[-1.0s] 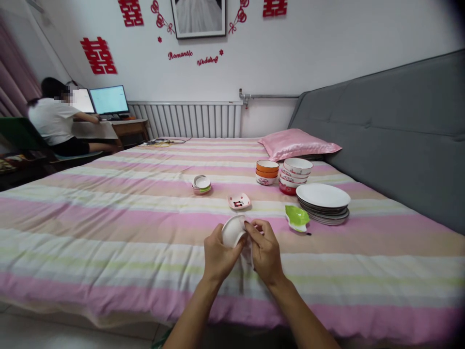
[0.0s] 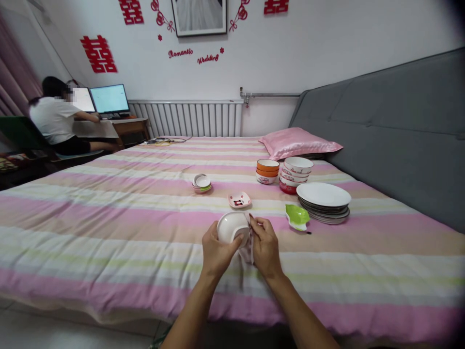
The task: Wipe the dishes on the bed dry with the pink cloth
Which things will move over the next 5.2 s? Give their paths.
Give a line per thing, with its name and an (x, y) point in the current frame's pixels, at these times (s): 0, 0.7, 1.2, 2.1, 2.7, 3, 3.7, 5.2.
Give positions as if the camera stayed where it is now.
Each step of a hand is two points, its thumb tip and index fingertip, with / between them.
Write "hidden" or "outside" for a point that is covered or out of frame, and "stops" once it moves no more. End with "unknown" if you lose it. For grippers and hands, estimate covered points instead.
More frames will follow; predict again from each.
small white square dish: (233, 228) (234, 234) (236, 236) (232, 231) (234, 235) (234, 237) (223, 228) (215, 230)
pink cloth: (248, 247) (247, 235) (247, 257) (237, 243) (246, 252) (244, 251) (237, 241) (240, 241)
left hand: (243, 233)/(232, 225) (239, 241)/(233, 239) (244, 248)/(235, 224) (231, 249)/(233, 249) (231, 250)/(234, 248) (233, 250)/(238, 247) (224, 232)/(226, 228) (195, 222)/(208, 215)
right hand: (256, 228)/(246, 215) (245, 238)/(232, 231) (248, 236)/(239, 228) (237, 245)/(224, 239) (251, 232)/(241, 221) (245, 234)/(234, 226) (238, 244)/(223, 236) (242, 246)/(230, 228)

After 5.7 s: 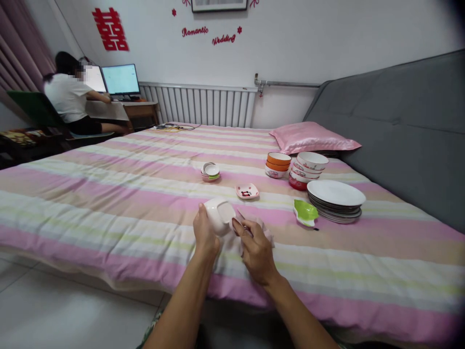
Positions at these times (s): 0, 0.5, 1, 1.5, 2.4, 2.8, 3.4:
small white square dish: (220, 215) (230, 219) (231, 220) (227, 218) (227, 218) (217, 221) (208, 229)
pink cloth: (260, 231) (246, 234) (248, 234) (248, 229) (260, 228) (254, 226) (252, 227)
left hand: (203, 202)/(213, 205) (217, 203)/(225, 211) (217, 202)/(225, 209) (211, 202)/(217, 207) (210, 203)/(216, 206) (203, 211)/(207, 205) (195, 219)/(202, 214)
right hand: (245, 236)/(234, 219) (247, 235)/(234, 219) (250, 230)/(241, 213) (249, 235)/(232, 221) (283, 218)/(282, 200) (262, 227)/(270, 213) (255, 237)/(259, 225)

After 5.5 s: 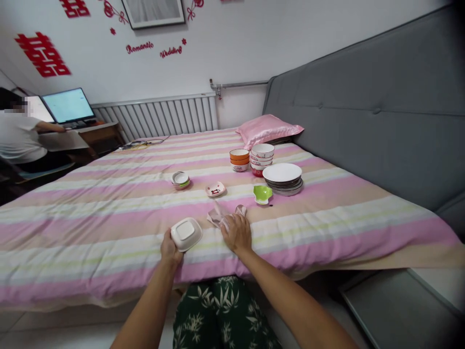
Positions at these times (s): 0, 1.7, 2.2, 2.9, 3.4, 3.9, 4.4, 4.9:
small white square dish: (186, 234) (185, 236) (200, 176) (213, 183) (210, 183) (215, 183) (210, 184) (227, 187)
pink cloth: (222, 217) (212, 192) (229, 181) (228, 185) (227, 188) (231, 190) (231, 190) (236, 199)
left hand: (173, 228)/(180, 223) (172, 230)/(178, 224) (187, 171)/(191, 171) (202, 176)/(209, 181) (201, 177)/(207, 181) (206, 176)/(213, 182) (201, 180)/(207, 174) (215, 179)/(223, 176)
right hand: (224, 224)/(226, 217) (217, 180)/(214, 186) (236, 170)/(231, 177) unknown

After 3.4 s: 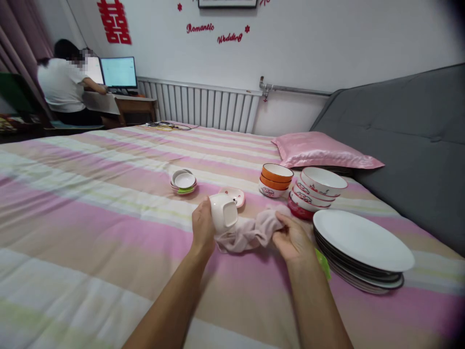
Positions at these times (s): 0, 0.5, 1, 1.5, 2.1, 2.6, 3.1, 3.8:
small white square dish: (223, 212) (233, 216) (221, 213) (251, 231) (220, 210) (225, 212) (222, 213) (226, 220)
pink cloth: (251, 233) (259, 240) (259, 245) (264, 272) (248, 258) (252, 259) (280, 244) (248, 215)
left hand: (210, 195)/(218, 204) (219, 198)/(228, 210) (209, 199)/(223, 193) (233, 207)/(250, 207) (208, 199)/(220, 189) (213, 201)/(224, 193) (202, 198)/(215, 194) (229, 208)/(230, 217)
right hand: (274, 211)/(283, 207) (277, 206)/(268, 208) (274, 202)/(253, 207) unknown

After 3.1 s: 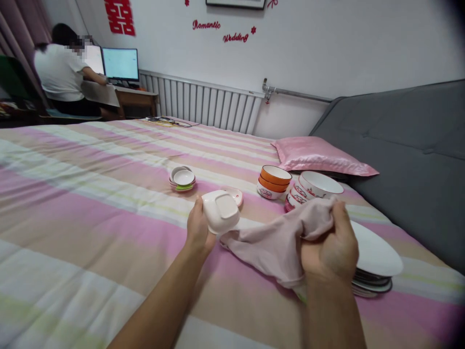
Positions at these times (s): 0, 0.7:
pink cloth: (278, 244) (248, 214)
left hand: (201, 195)/(214, 192) (229, 207)/(229, 215)
right hand: (330, 202)/(321, 202) (221, 230)/(229, 198)

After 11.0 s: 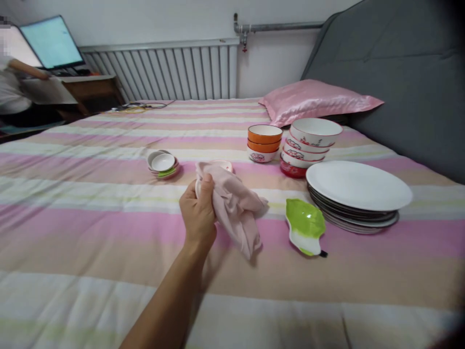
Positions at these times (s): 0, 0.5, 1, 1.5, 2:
small white square dish: (199, 189) (197, 192) (195, 192) (212, 202) (222, 200)
pink cloth: (234, 207) (229, 212) (227, 210) (227, 254) (239, 239)
left hand: (209, 175)/(215, 190) (207, 178)/(210, 198) (207, 178)/(213, 198) (202, 182)/(225, 197) (199, 184)/(216, 207)

